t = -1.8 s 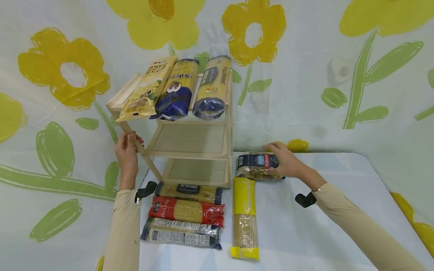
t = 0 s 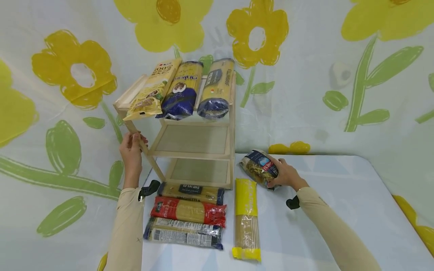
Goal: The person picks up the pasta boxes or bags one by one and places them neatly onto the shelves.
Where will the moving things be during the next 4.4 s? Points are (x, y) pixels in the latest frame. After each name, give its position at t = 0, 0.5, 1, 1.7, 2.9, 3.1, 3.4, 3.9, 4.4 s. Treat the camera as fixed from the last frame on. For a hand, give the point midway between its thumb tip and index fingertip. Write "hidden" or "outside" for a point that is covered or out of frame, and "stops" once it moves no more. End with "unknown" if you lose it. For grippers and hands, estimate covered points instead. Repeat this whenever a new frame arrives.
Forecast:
dark blue Agnesi bag of tricolor pasta: (260, 169) (267, 172) (277, 179) (276, 193) (225, 187) (213, 174) (204, 156) (197, 139) (211, 132)
right hand: (268, 171) (274, 171) (285, 180) (285, 196) (237, 195) (223, 180) (210, 161) (199, 138) (205, 130)

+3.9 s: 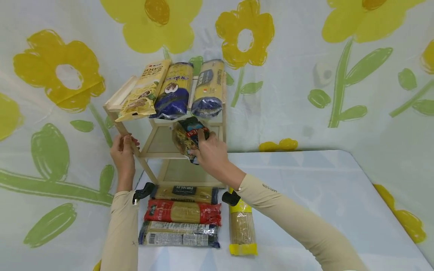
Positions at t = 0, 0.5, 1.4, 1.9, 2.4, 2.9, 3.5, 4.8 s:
dark blue Agnesi bag of tricolor pasta: (191, 139) (204, 132) (203, 133) stops
right hand: (192, 138) (198, 130) (194, 135) (198, 157) (218, 176) (234, 193) (239, 210) (249, 228)

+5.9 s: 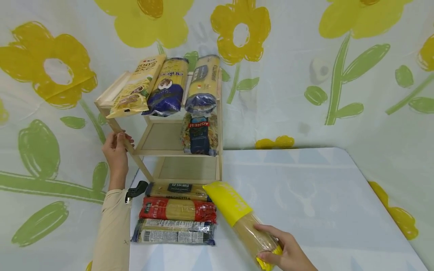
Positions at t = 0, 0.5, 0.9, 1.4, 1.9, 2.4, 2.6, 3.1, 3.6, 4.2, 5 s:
bright yellow and clear spaghetti pack: (241, 222) (222, 217) (205, 206) (183, 179) (171, 151) (168, 136) (169, 135) (168, 136) (165, 135) (168, 135) (168, 135)
left hand: (121, 131) (121, 131) (121, 131) (121, 132) (120, 132) (121, 132) (122, 131) (121, 132) (121, 132) (122, 132) (147, 176)
right hand: (255, 239) (238, 235) (220, 225) (194, 197) (176, 166) (164, 140) (164, 140) (158, 150) (158, 153) (193, 145) (215, 134)

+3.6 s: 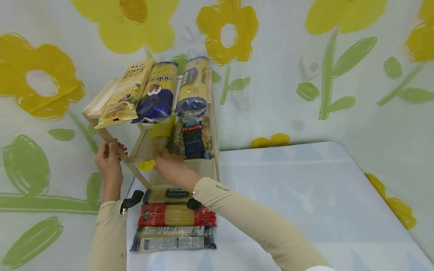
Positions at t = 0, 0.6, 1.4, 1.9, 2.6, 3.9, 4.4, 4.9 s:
spaghetti pack with dark label and ends: (176, 196) (176, 196) (176, 196) (179, 195) (178, 195) (176, 194) (169, 186) (167, 179)
left hand: (112, 140) (113, 141) (142, 183) (156, 197) (154, 197) (150, 194) (142, 195) (146, 188)
right hand: (151, 160) (186, 149) (208, 137) stops

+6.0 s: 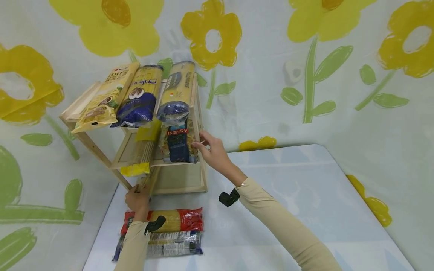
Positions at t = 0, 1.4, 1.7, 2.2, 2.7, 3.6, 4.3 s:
red spaghetti pack: (163, 221) (163, 221) (163, 221) (163, 221) (164, 221) (164, 219) (163, 211)
left hand: (139, 186) (143, 198) (144, 209) (143, 222) (143, 223) (143, 221) (140, 218)

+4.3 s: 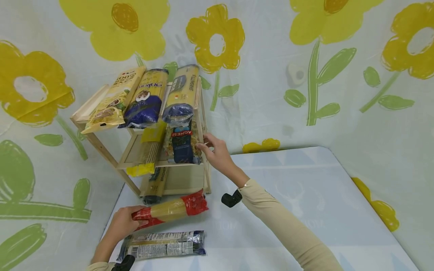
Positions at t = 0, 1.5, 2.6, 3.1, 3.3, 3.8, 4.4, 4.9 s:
red spaghetti pack: (167, 211) (163, 188) (171, 179) stops
left hand: (145, 217) (147, 202) (165, 189) (165, 190) (163, 191) (161, 199) (154, 212) (150, 226)

